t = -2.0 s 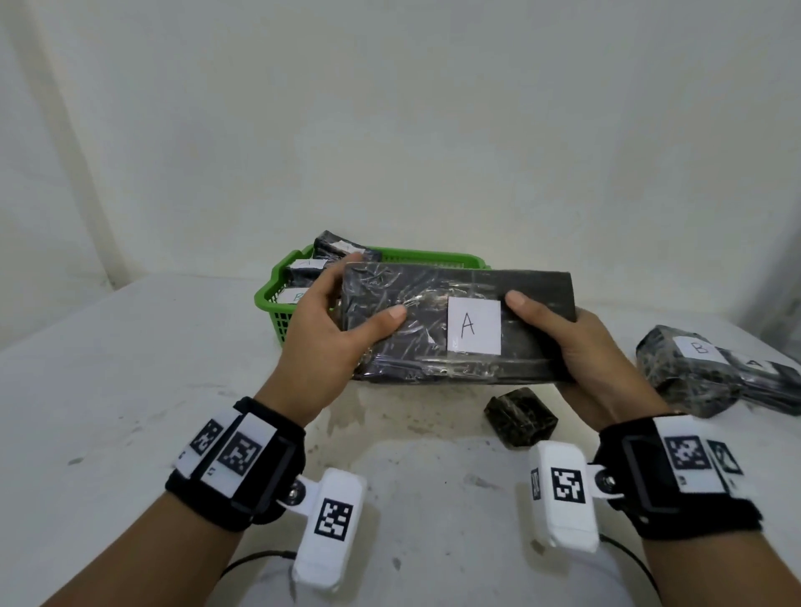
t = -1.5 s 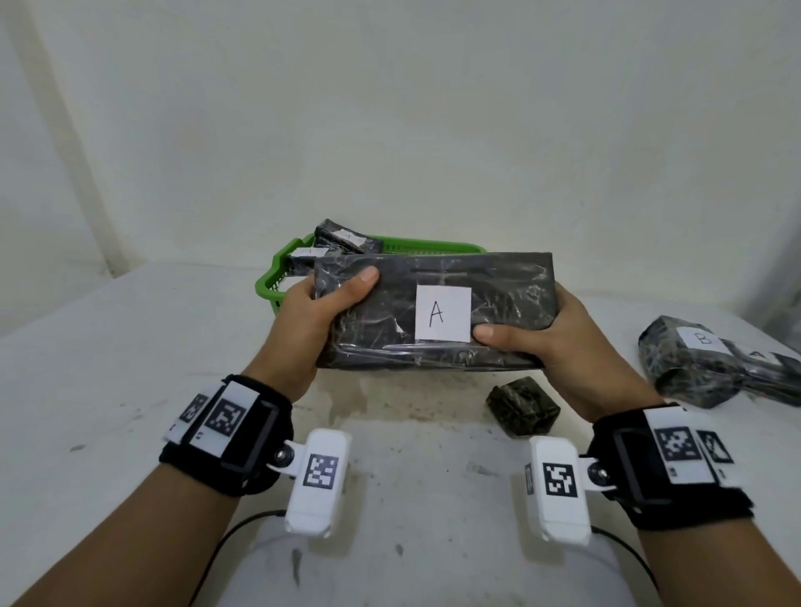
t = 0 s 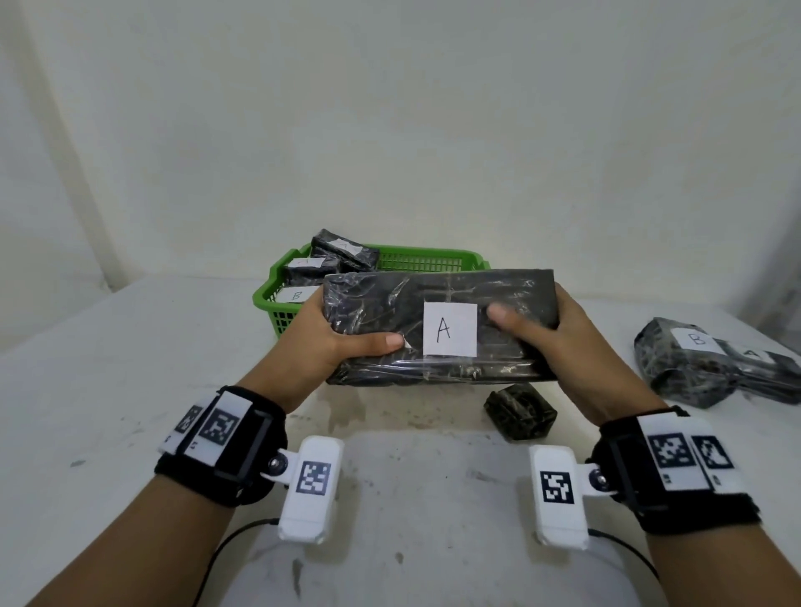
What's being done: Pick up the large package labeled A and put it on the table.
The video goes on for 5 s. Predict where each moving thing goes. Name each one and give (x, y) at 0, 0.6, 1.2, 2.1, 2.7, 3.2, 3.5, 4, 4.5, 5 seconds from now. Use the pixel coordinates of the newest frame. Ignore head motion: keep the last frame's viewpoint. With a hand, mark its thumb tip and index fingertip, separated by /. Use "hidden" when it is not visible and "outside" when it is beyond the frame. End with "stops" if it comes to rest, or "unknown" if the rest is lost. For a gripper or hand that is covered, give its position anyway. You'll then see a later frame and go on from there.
large black wrapped package labeled A: (439, 327) (437, 335) (454, 327) (444, 311) (452, 319) (442, 319) (443, 316) (444, 308) (442, 318) (442, 320)
left hand: (400, 345)/(383, 294) (365, 287)/(378, 289) (389, 339)/(382, 279) (388, 304)/(355, 259) (397, 313)/(371, 270) (374, 291)/(367, 267) (370, 297)/(370, 268) (390, 315)/(349, 243) (382, 303)/(383, 294) (375, 284)/(377, 282)
right hand: (490, 312)/(501, 282) (512, 311)/(494, 291) (527, 291)/(494, 314) (493, 312)/(501, 278) (531, 293)/(515, 264) (526, 299)/(511, 277) (491, 333)/(518, 276) (525, 274)/(501, 273) (510, 305)/(501, 294) (492, 326)/(497, 292)

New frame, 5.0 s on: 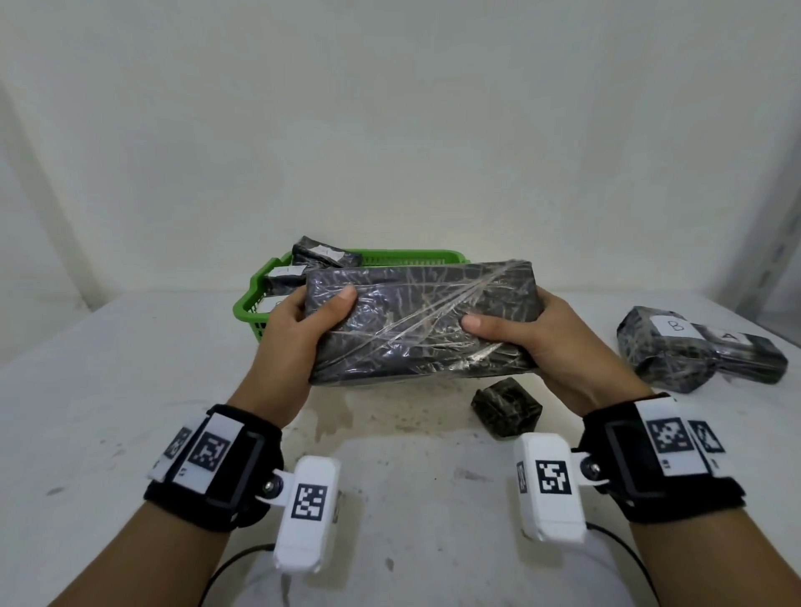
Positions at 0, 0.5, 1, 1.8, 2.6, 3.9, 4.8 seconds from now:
large black wrapped package labeled A: (422, 322) (433, 335) (433, 318) (432, 287) (431, 265) (424, 285) (446, 286)
left hand: (352, 290)/(356, 287) (387, 337)/(379, 303) (381, 337)/(366, 285) (367, 345)/(340, 275) (443, 314)/(415, 236) (418, 318)/(398, 260) (434, 355)/(418, 289)
right hand: (471, 325)/(476, 290) (476, 321)/(483, 292) (494, 299)/(499, 259) (537, 251)/(485, 260) (457, 307)/(464, 258) (434, 328)/(442, 257) (473, 274)/(457, 250)

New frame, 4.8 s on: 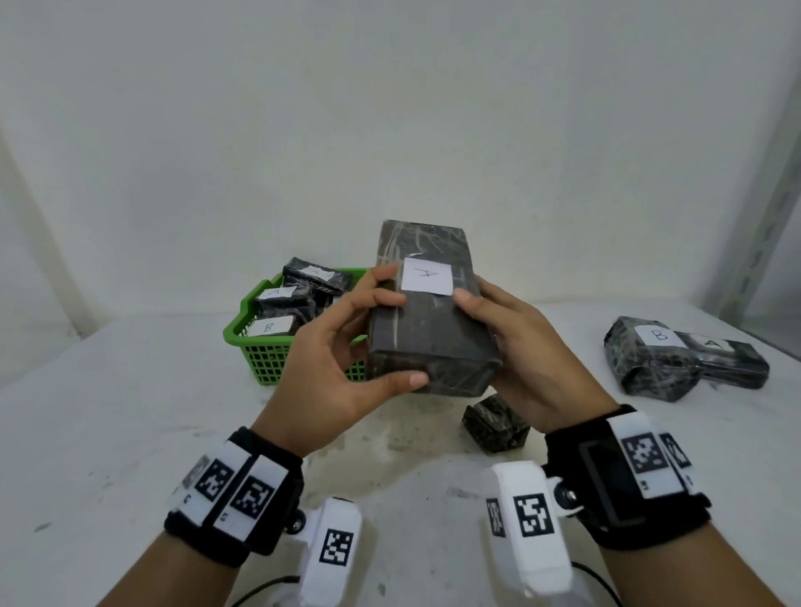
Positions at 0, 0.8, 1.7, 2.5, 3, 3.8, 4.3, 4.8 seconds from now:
large black wrapped package labeled A: (429, 307) (429, 278) (424, 317) (407, 311) (420, 305) (419, 309) stops
left hand: (419, 376)/(401, 311) (393, 347)/(372, 276) (415, 345)/(397, 289) (400, 337)/(367, 274) (410, 336)/(375, 269) (400, 333)/(375, 268) (386, 310)/(380, 271) (411, 342)/(382, 274)
right hand: (455, 294)/(440, 270) (531, 238)/(435, 252) (457, 317)/(453, 273) (416, 348)/(445, 260) (433, 346)/(453, 253) (428, 332)/(450, 258) (443, 328)/(451, 263) (448, 324)/(449, 263)

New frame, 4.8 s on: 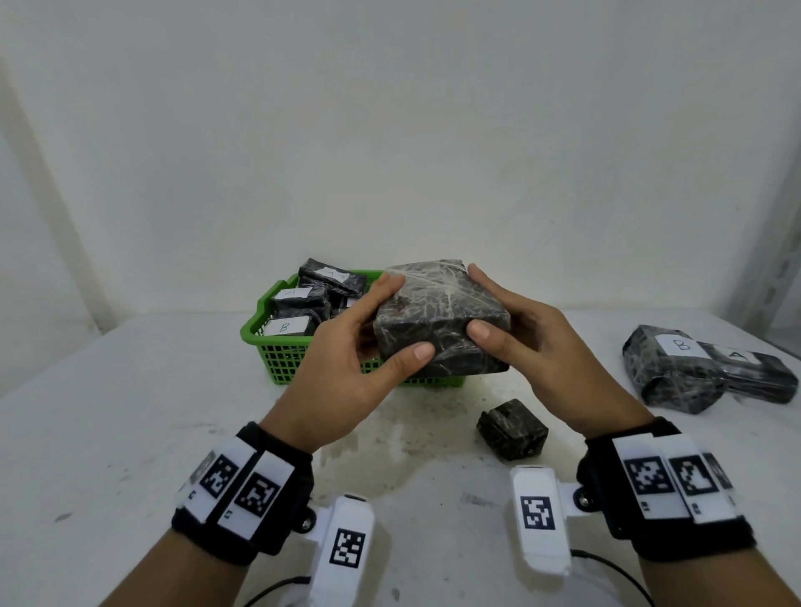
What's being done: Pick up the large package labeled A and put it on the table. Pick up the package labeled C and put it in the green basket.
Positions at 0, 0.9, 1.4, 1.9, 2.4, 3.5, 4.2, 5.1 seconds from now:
large black wrapped package labeled A: (439, 318) (440, 319) (416, 271) (556, 278) (781, 394) (757, 431) (779, 419) (779, 419)
small black wrapped package labeled C: (512, 429) (512, 429) (512, 429) (512, 429) (512, 429) (512, 429) (512, 429) (434, 352)
left hand: (431, 346)/(401, 277) (429, 351)/(406, 278) (397, 302)/(382, 265) (525, 264)/(506, 253) outside/(754, 365) outside/(756, 414) (618, 356)/(574, 316) (429, 367)/(429, 351)
right hand: (470, 329)/(469, 267) (458, 331)/(466, 262) (477, 318)/(505, 239) (709, 250)/(659, 254) outside outside (661, 388)/(681, 311) (438, 370)/(439, 339)

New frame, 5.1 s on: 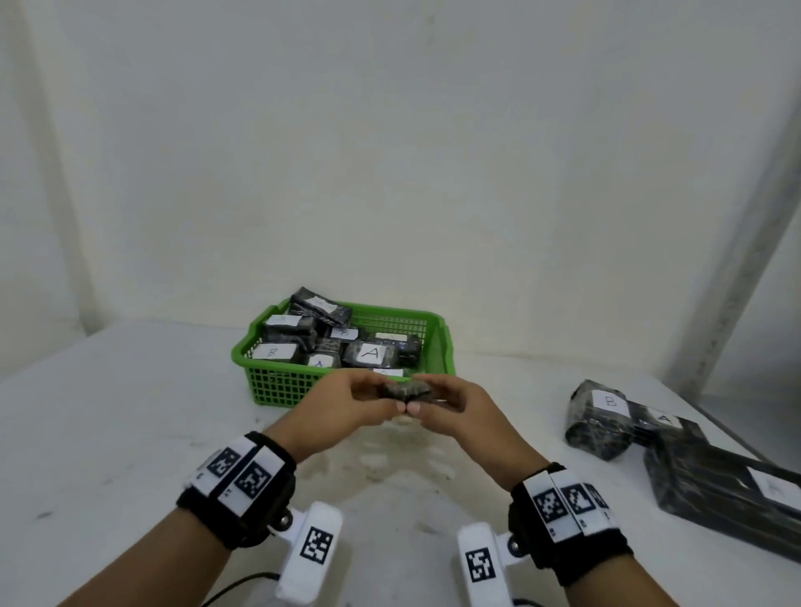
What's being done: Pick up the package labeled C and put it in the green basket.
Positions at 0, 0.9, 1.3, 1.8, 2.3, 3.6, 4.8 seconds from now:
small black wrapped package labeled C: (407, 393) (375, 394) (375, 397) (374, 396) (368, 392) (377, 403) (372, 394)
left hand: (401, 407)/(402, 392) (365, 400)/(368, 387) (362, 399)/(368, 389) (366, 413)/(372, 388) (361, 420)/(362, 379) (366, 428)/(374, 383) (366, 414)/(372, 373)
right hand: (408, 409)/(412, 381) (382, 401)/(386, 382) (377, 398)/(379, 381) (376, 401)/(381, 383) (362, 421)/(375, 382) (363, 404)/(366, 386) (373, 390)/(380, 372)

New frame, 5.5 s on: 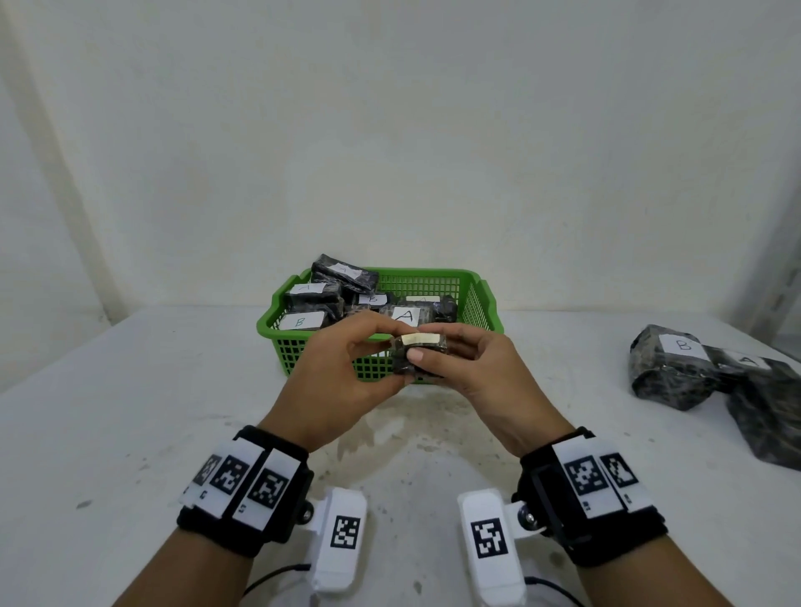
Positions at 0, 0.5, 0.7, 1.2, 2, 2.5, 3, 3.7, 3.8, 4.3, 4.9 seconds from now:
small black wrapped package labeled C: (419, 353) (410, 349) (414, 334) (419, 352) (419, 354) (410, 345) (411, 351) (413, 358) (408, 355) (414, 352) (413, 350)
left hand: (412, 374)/(413, 334) (401, 370)/(405, 329) (415, 367)/(396, 292) (421, 382)/(411, 326) (424, 385)/(409, 327) (401, 357)/(396, 318) (412, 368)/(406, 331) (414, 374)/(406, 340) (410, 370)/(401, 333) (414, 379)/(408, 320) (410, 373)/(408, 331)
right hand: (414, 356)/(418, 332) (420, 347)/(421, 324) (422, 356)/(428, 310) (424, 347)/(429, 331) (421, 352)/(425, 333) (430, 337)/(415, 330) (425, 354)/(416, 335) (419, 357)/(411, 348) (422, 354)/(414, 346) (427, 347)/(425, 332) (423, 349)/(417, 333)

